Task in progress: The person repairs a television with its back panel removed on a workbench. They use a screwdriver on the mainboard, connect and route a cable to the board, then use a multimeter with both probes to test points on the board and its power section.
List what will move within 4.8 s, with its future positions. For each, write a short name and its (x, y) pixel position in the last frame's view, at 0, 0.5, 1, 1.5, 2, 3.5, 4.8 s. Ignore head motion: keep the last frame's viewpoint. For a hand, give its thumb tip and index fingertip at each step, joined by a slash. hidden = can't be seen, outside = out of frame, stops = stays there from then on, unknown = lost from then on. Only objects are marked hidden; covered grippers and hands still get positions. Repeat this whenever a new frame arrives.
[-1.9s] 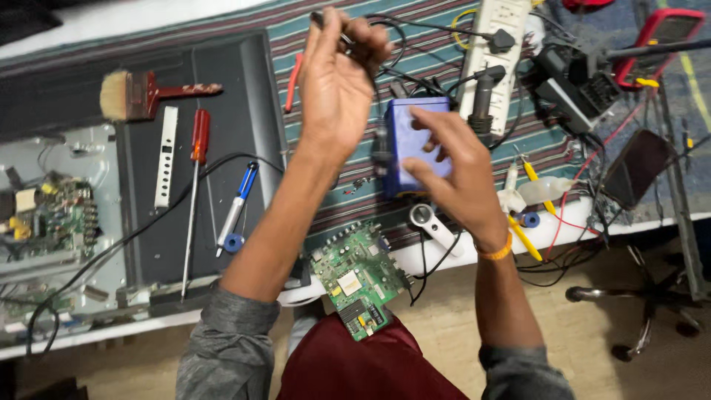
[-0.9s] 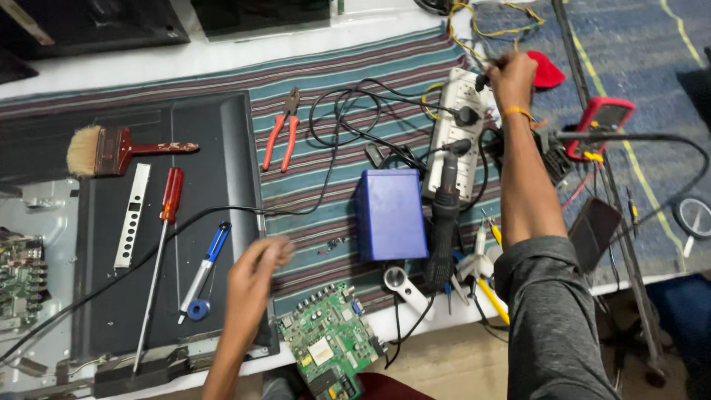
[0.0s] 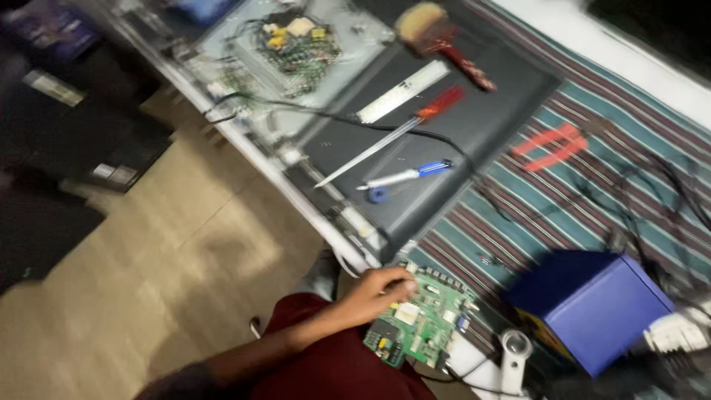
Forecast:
left hand: (412, 287)/(415, 289) (388, 292)/(395, 293) (261, 253)/(273, 255) (198, 155)/(208, 157) (128, 4)/outside (146, 26)/(149, 11) outside

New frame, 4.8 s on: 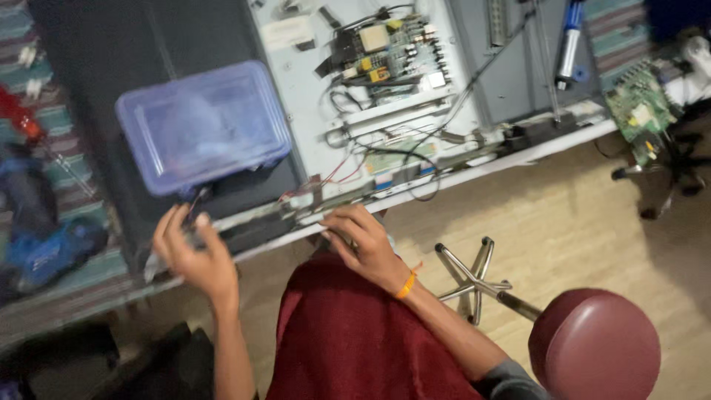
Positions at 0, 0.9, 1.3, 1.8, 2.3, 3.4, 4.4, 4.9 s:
loose green circuit board: (642, 111) (642, 111) (623, 112) (670, 82) (646, 44) (619, 56) stops
left hand: (200, 216)/(186, 209) (439, 187)/(438, 178) (522, 185)/(518, 179) (545, 193)/(538, 186) (537, 220)/(526, 214) (484, 231)/(475, 228) (420, 245)/(411, 231) (498, 168)/(466, 162)
right hand: (326, 233)/(325, 222) (638, 130)/(659, 124) (654, 149)/(639, 147) outside/(705, 128) (680, 68)/(654, 63) (618, 99)/(605, 103) (487, 192)/(492, 183) (525, 185)/(530, 164)

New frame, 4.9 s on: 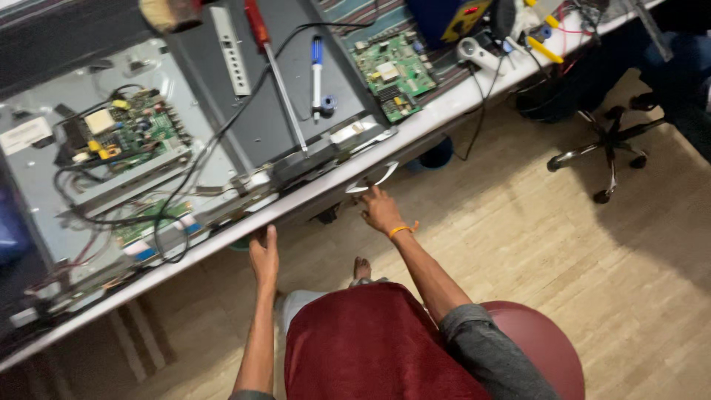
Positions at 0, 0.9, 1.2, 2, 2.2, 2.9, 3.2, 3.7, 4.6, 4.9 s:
grey drawer with white handle: (373, 179) (388, 201) (387, 195) (385, 192) (383, 192) (378, 180) stops
left hand: (273, 208)/(257, 207) (301, 238)/(292, 239) (296, 231)/(288, 233) (296, 228)/(288, 229) (297, 227)/(288, 229) (275, 218)/(273, 222) (294, 242)/(292, 248) (324, 296)/(320, 313) (306, 305)/(308, 311) (312, 299)/(316, 314)
right hand: (354, 212)/(354, 190) (381, 219)/(379, 216) (385, 199)/(386, 196) (458, 123)/(465, 112) (457, 118)/(472, 114) (466, 121)/(491, 101) (462, 121)/(486, 103) (451, 134)/(470, 121) (393, 240)/(396, 233) (404, 250)/(406, 247)

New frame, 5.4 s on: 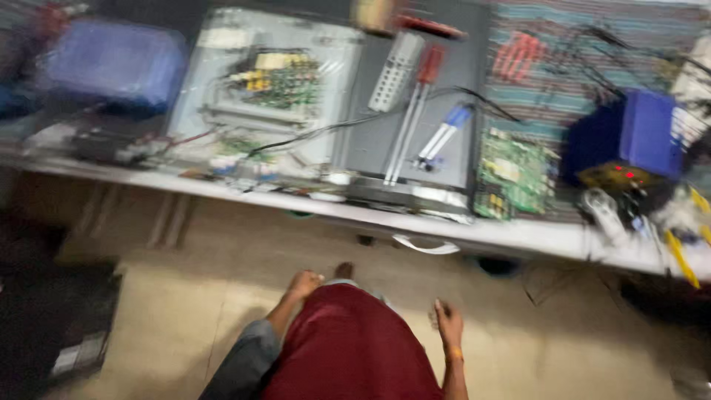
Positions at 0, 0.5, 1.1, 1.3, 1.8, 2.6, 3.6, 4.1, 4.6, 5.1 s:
red digital multimeter: hidden outside outside outside outside outside hidden hidden hidden (425, 85)
yellow probe with red lead: (705, 220) (705, 220) (705, 220) (705, 220) (705, 220) (705, 220) outside (605, 395) (396, 377) outside
yellow probe with black lead: (682, 259) (682, 259) (682, 259) (682, 259) (682, 259) (682, 259) outside (616, 371) (377, 386) (302, 399)
left hand: (334, 270)/(325, 280) (423, 253)/(416, 263) (585, 312)/(571, 312) (599, 317)/(586, 315) (642, 319)/(626, 314) outside/(708, 318) outside (646, 394)/(651, 387) outside/(381, 388) outside
right hand: (432, 286)/(433, 286) outside outside outside outside outside outside outside unknown

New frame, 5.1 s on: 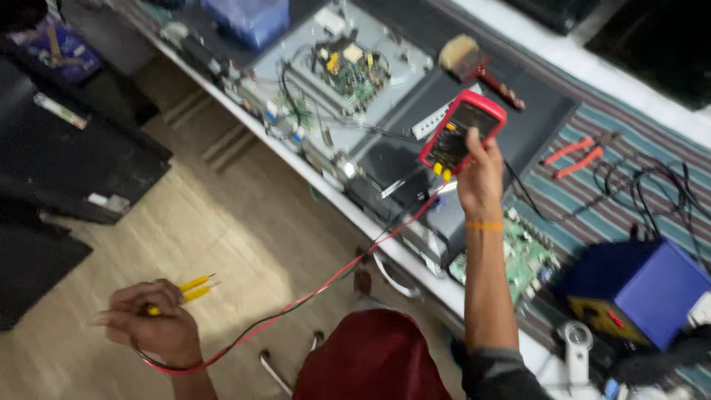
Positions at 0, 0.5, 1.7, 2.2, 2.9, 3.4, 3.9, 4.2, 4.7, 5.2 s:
red digital multimeter: (462, 133) (436, 73) (441, 72) (449, 71) (444, 77) (448, 86) (449, 84) (444, 75) stops
yellow probe with red lead: (191, 296) (216, 178) (249, 130) (262, 118) (256, 110) (250, 110) (258, 120) (246, 99) (255, 103) (276, 113)
yellow probe with black lead: (189, 286) (224, 168) (253, 108) (263, 96) (271, 91) (269, 94) (266, 99) (251, 80) (273, 119) (317, 119)
left hand: (116, 319)/(154, 288) (163, 164)/(202, 165) (218, 88)/(239, 115) (242, 78)/(255, 106) (262, 85)/(270, 115) (252, 87)/(262, 118) (225, 81)/(246, 114) (200, 55)/(226, 88) (224, 39)/(246, 42) (264, 80)/(275, 95)
right hand: (476, 128)/(474, 118) (454, 55)/(450, 57) (429, 79)/(430, 76) (435, 82)/(439, 72) (434, 88)/(441, 88) (444, 88)/(434, 104) (446, 87)/(432, 99) (365, 81)/(374, 81) (247, 110)/(262, 105) (300, 100)/(307, 95)

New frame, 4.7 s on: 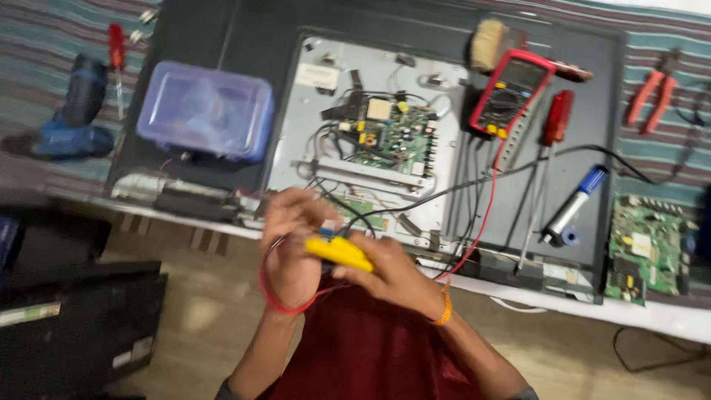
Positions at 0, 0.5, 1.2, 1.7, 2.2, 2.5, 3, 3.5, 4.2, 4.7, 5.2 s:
yellow probe with red lead: (331, 252) (323, 229) (374, 254) (566, 193) (539, 203) (523, 209) (466, 208) (445, 215) (432, 191) (446, 185) (443, 180)
yellow probe with black lead: (353, 251) (390, 219) (349, 234) (251, 211) (199, 196) (265, 191) (279, 194) (269, 206) (264, 210) stops
left hand: (299, 238)/(310, 211) (337, 228)/(349, 231) (385, 263)/(360, 212) (265, 212)/(252, 205) (183, 207)/(191, 193) (258, 191)/(257, 188) (290, 186)/(281, 180) (282, 194)/(277, 192) (278, 198)/(275, 194) (276, 200)/(271, 198) (276, 200)/(270, 199)
right hand: (338, 275)/(343, 252) (386, 223)/(387, 209) (390, 247)/(382, 218) (549, 177)/(551, 181) (688, 218)/(674, 223) (511, 188)/(513, 188) (446, 191)/(450, 187) (425, 202)/(433, 194) (416, 179)/(419, 173) (426, 173)/(433, 169) (426, 172)/(432, 166)

